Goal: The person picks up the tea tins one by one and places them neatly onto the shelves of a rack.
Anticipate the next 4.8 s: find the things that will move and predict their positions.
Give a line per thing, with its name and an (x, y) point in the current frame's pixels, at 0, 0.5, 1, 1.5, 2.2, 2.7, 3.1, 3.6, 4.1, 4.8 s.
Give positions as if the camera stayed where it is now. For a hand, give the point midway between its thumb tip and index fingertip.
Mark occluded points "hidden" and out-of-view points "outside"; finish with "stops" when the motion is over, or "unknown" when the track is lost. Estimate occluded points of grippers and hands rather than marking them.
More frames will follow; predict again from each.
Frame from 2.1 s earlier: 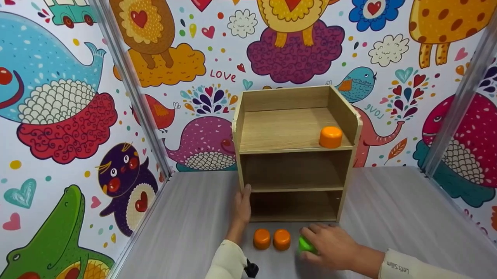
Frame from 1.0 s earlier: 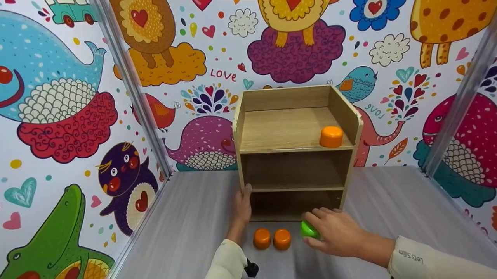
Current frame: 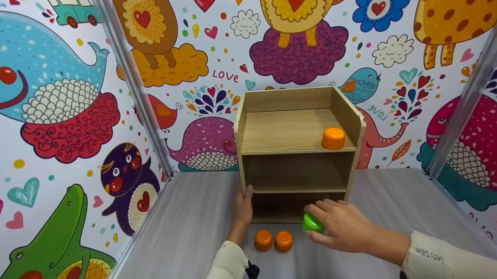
green tea tin: (314, 223) (315, 218) (318, 210) (321, 202) (323, 190) (323, 182) (322, 172) (319, 155) (321, 136) (318, 124)
right hand: (304, 226) (306, 222) (308, 213) (310, 205) (311, 192) (313, 185) (311, 174) (309, 156) (311, 138) (309, 127)

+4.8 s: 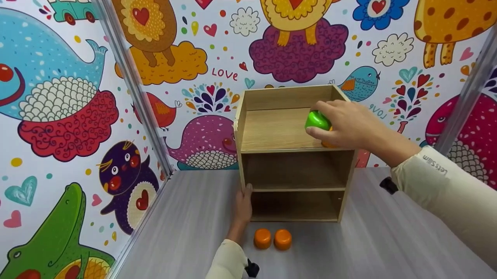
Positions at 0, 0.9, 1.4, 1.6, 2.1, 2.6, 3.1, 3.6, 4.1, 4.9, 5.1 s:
green tea tin: (318, 122) (313, 128) (312, 130) (311, 132) (310, 135) stops
right hand: (309, 125) (305, 130) (303, 134) (303, 135) (303, 139) (302, 140) (301, 140) (301, 140) (301, 135) (320, 119) (324, 121)

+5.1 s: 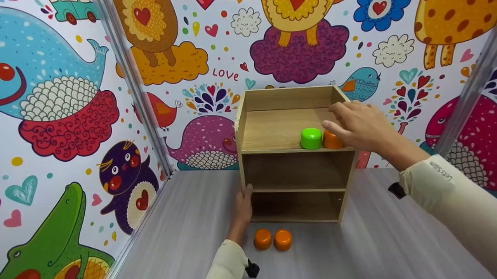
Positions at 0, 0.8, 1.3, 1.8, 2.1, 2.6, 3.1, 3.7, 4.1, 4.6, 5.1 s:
right hand: (325, 121) (325, 142) (324, 158) (319, 174) (315, 182) (302, 198) (295, 210) (289, 219) (285, 224) (282, 231) (281, 235)

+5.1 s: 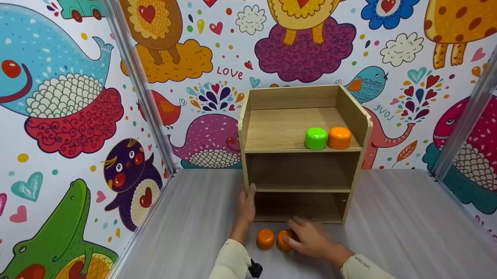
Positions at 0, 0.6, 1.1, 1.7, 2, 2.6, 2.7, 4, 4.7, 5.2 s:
orange tea tin: (285, 240) (285, 241) (285, 241) (285, 240) (285, 240) (285, 240) (285, 240) (289, 253) (293, 254) (295, 249)
right hand: (283, 235) (282, 241) (281, 243) (279, 243) (279, 245) (280, 245) (280, 246) (284, 257) (286, 258) (287, 253)

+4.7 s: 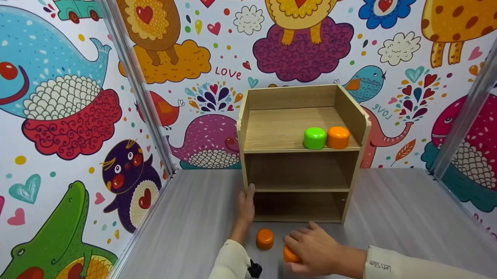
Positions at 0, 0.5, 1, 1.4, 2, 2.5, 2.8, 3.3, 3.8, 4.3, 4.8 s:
orange tea tin: (293, 254) (294, 248) (294, 243) (293, 238) (295, 222) (296, 214) (296, 208) (294, 196) (296, 178) (300, 153) (300, 140)
right hand: (285, 258) (286, 253) (288, 248) (287, 242) (287, 225) (288, 216) (288, 211) (286, 198) (287, 180) (290, 154) (290, 142)

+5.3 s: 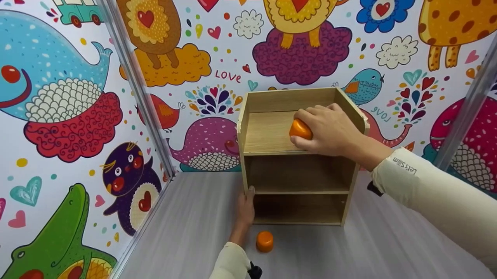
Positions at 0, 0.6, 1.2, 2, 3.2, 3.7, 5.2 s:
orange tea tin: (301, 131) (300, 129) (296, 131) (293, 136) (292, 140) stops
right hand: (293, 132) (292, 131) (288, 133) (286, 139) (284, 143) (284, 143) (288, 137)

